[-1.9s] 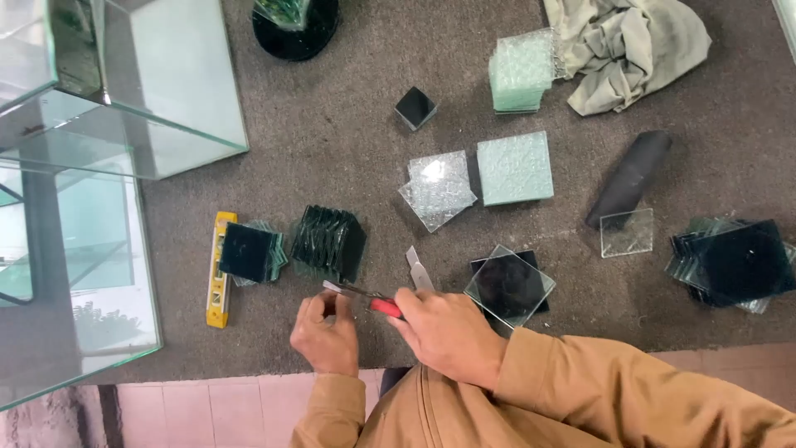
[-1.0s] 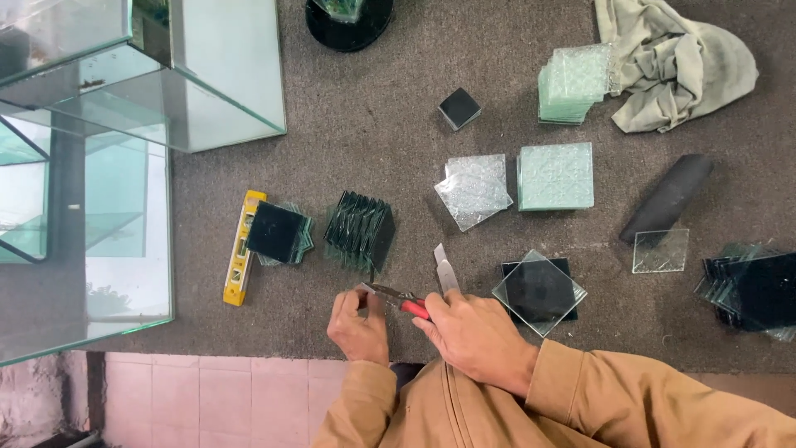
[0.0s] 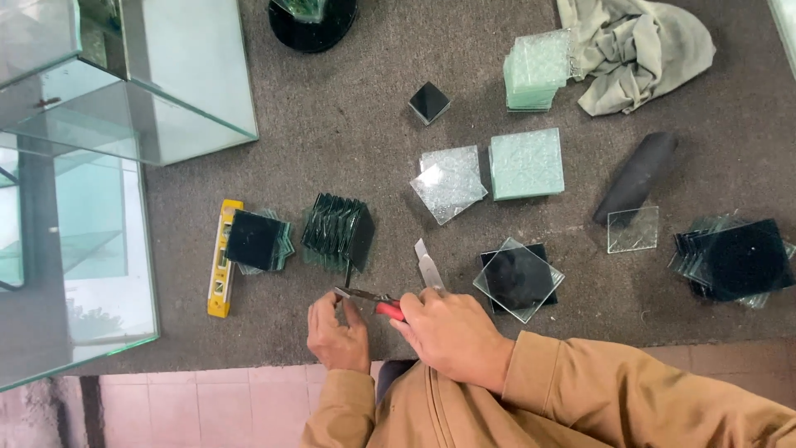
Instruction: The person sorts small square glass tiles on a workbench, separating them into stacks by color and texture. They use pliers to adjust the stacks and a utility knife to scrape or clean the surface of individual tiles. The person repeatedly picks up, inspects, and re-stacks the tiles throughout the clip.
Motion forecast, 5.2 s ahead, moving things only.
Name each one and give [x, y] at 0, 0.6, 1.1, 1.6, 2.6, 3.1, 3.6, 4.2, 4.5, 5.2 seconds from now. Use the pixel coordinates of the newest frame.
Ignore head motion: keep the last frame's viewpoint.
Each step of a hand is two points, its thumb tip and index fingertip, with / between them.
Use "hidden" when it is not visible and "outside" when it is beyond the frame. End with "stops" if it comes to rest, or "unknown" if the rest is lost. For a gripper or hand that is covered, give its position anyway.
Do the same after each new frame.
red-handled pliers: [378, 304] [416, 232] [376, 207] [356, 214] [373, 211] [370, 213] [372, 215] [374, 212] [375, 220] [386, 209]
left hand: [342, 297]/[340, 296] [327, 234]/[326, 240] [344, 231]/[334, 231] [339, 226]/[338, 228] [350, 227]/[345, 228] [347, 229]/[342, 228] [342, 253]/[300, 210] [356, 258]/[304, 214] [353, 264]/[300, 216] [362, 245]/[299, 201]
right hand: [394, 324]/[417, 317] [432, 256]/[453, 270] [407, 239]/[414, 187] [405, 232]/[386, 208] [416, 233]/[400, 207] [413, 232]/[395, 209] [419, 236]/[392, 205] [419, 235]/[392, 202] [422, 239]/[395, 208] [427, 229]/[416, 213]

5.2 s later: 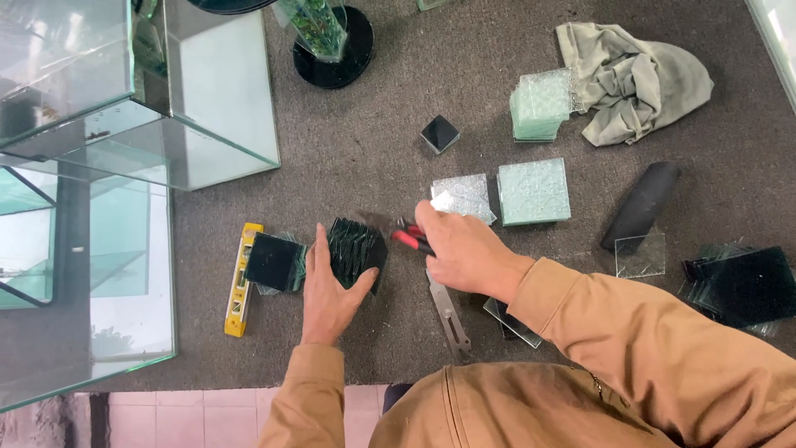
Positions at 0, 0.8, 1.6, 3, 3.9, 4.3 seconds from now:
red-handled pliers: [398, 231] [390, 228] [417, 213] [370, 257] [388, 299] [403, 343]
loose utility knife blade: hidden hidden hidden hidden [374, 266] [379, 297]
twisted stack of dark and clear glass tiles: [354, 253] [353, 251] [351, 251] [340, 261] stops
left hand: [375, 266]/[316, 223] [369, 267]/[317, 224] [363, 260]/[313, 226] [344, 263]/[332, 241] [348, 252]/[343, 233] [346, 252]/[339, 233]
right hand: [437, 250]/[426, 236] [431, 250]/[427, 241] [449, 240]/[446, 239] [397, 277]/[406, 285] [424, 345]/[420, 328] [424, 396]/[427, 379]

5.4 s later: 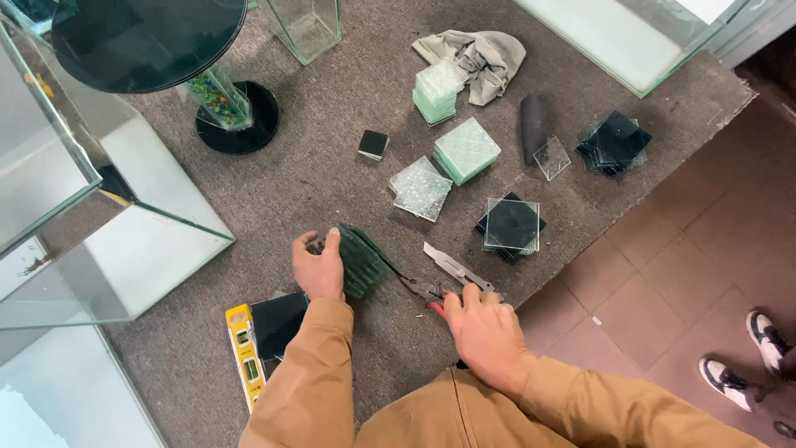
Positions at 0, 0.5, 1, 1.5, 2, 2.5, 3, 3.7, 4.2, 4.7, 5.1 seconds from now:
red-handled pliers: [433, 299] [420, 284] [439, 313] [462, 306] [429, 325] [421, 327] stops
loose utility knife blade: [389, 266] [386, 263] [395, 276] [414, 270] stops
twisted stack of dark and clear glass tiles: [357, 261] [356, 252] [355, 253] [349, 258] [354, 254] [355, 259] [352, 256] [353, 245] [353, 246] [352, 252] [346, 269]
dark square glass tile with glue mark: hidden hidden hidden hidden hidden hidden hidden hidden [379, 248] [391, 245] [388, 218]
left hand: [333, 231]/[319, 235] [346, 233]/[336, 227] [353, 241]/[340, 226] [352, 223]/[343, 219] [343, 216]/[337, 223] [334, 217]/[330, 220] [336, 214]/[324, 214] [375, 258]/[327, 227] [372, 260]/[325, 227] [368, 262]/[320, 223] [358, 297]/[316, 240]
right hand: [442, 309]/[459, 310] [439, 290]/[449, 293] [456, 320]/[464, 317] [488, 318]/[493, 322] [445, 344]/[455, 334] [425, 313]/[429, 302] [380, 229]/[371, 228] [336, 220]/[325, 215] [380, 254]/[367, 241] [415, 252]/[407, 243] [410, 215]/[407, 202]

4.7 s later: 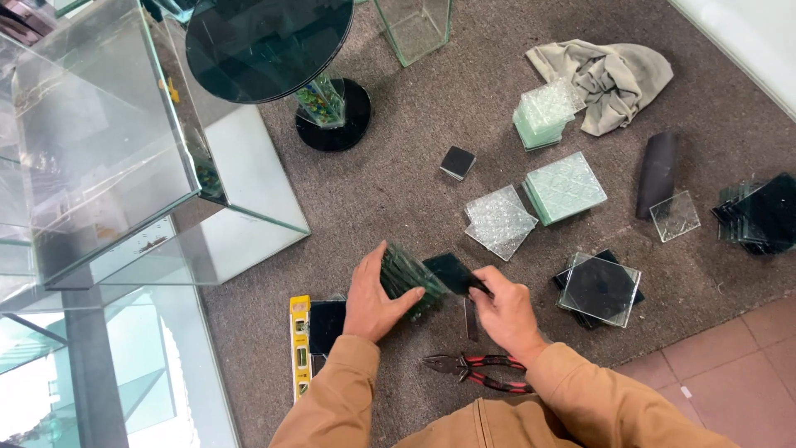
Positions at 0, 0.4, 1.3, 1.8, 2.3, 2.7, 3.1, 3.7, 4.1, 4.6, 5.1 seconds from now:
loose utility knife blade: [471, 316] [471, 316] [471, 316] [471, 316] [471, 316] [458, 310] [466, 315] [413, 264] [411, 266] [406, 264] [407, 277]
twisted stack of dark and clear glass tiles: [409, 280] [399, 296] [396, 299] [407, 288] [418, 278] [418, 279] [413, 281] stops
dark square glass tile with glue mark: [453, 274] [454, 249] [402, 199] stops
left hand: [423, 295]/[384, 242] [405, 327]/[377, 259] [394, 337]/[382, 271] [413, 326]/[387, 262] [434, 313]/[373, 265] [428, 313]/[385, 266] [418, 350]/[380, 308] [433, 307]/[371, 273] [433, 307]/[374, 271] [429, 311]/[374, 272] [429, 312]/[375, 272]
right hand: [475, 292]/[469, 281] [477, 257]/[477, 240] [424, 318]/[442, 293] [439, 299]/[443, 269] [477, 311]/[479, 295] [473, 326]/[480, 320] [486, 326]/[490, 325] [449, 265]/[450, 265] [447, 267]/[449, 270] [441, 264]/[445, 268] [441, 283]/[448, 284]

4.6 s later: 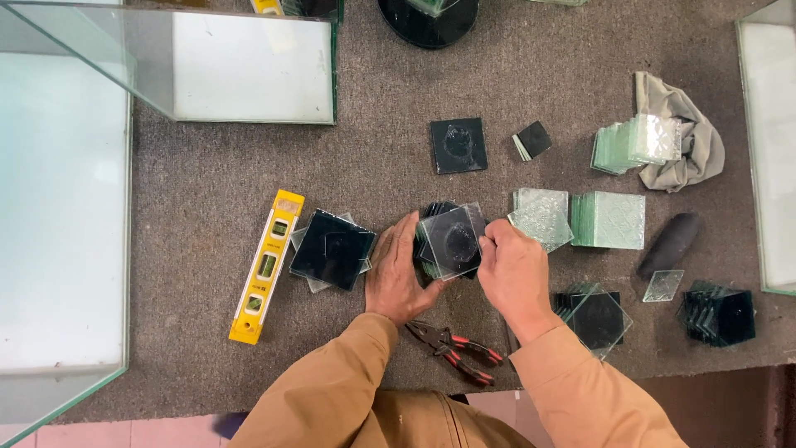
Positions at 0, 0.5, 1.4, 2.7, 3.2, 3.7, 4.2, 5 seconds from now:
loose utility knife blade: [476, 227] [469, 241] [447, 235] [455, 252] [442, 251] [470, 214] [467, 215] [476, 210]
right hand: [489, 239]/[490, 245] [479, 259]/[483, 262] [464, 251]/[465, 260] [470, 264]/[467, 271] [451, 270]/[451, 274] [490, 221]/[493, 229] stops

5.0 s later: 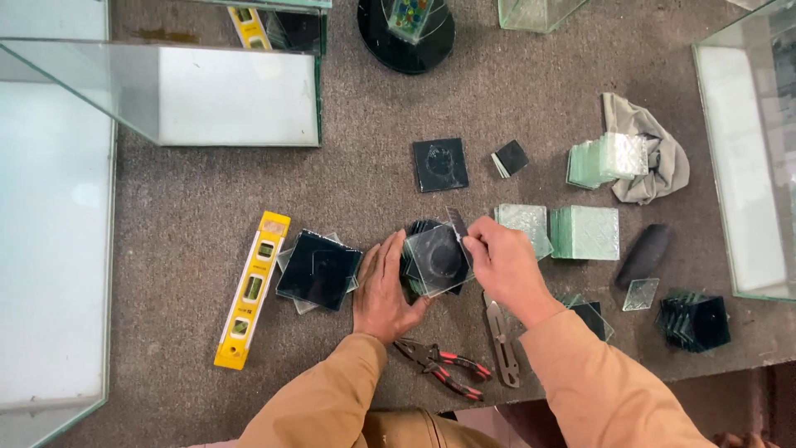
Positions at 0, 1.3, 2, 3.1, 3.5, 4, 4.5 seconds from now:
loose utility knife blade: [458, 227] [444, 262] [455, 229] [526, 409] outside outside outside
left hand: [432, 294]/[402, 233] [424, 296]/[401, 231] [426, 297]/[400, 231] [371, 423]/[375, 416] outside [453, 429]/[455, 426] [428, 256]/[390, 245]
right hand: [470, 239]/[476, 247] [454, 276]/[454, 280] [462, 244]/[468, 249] [530, 412]/[526, 431] outside outside outside

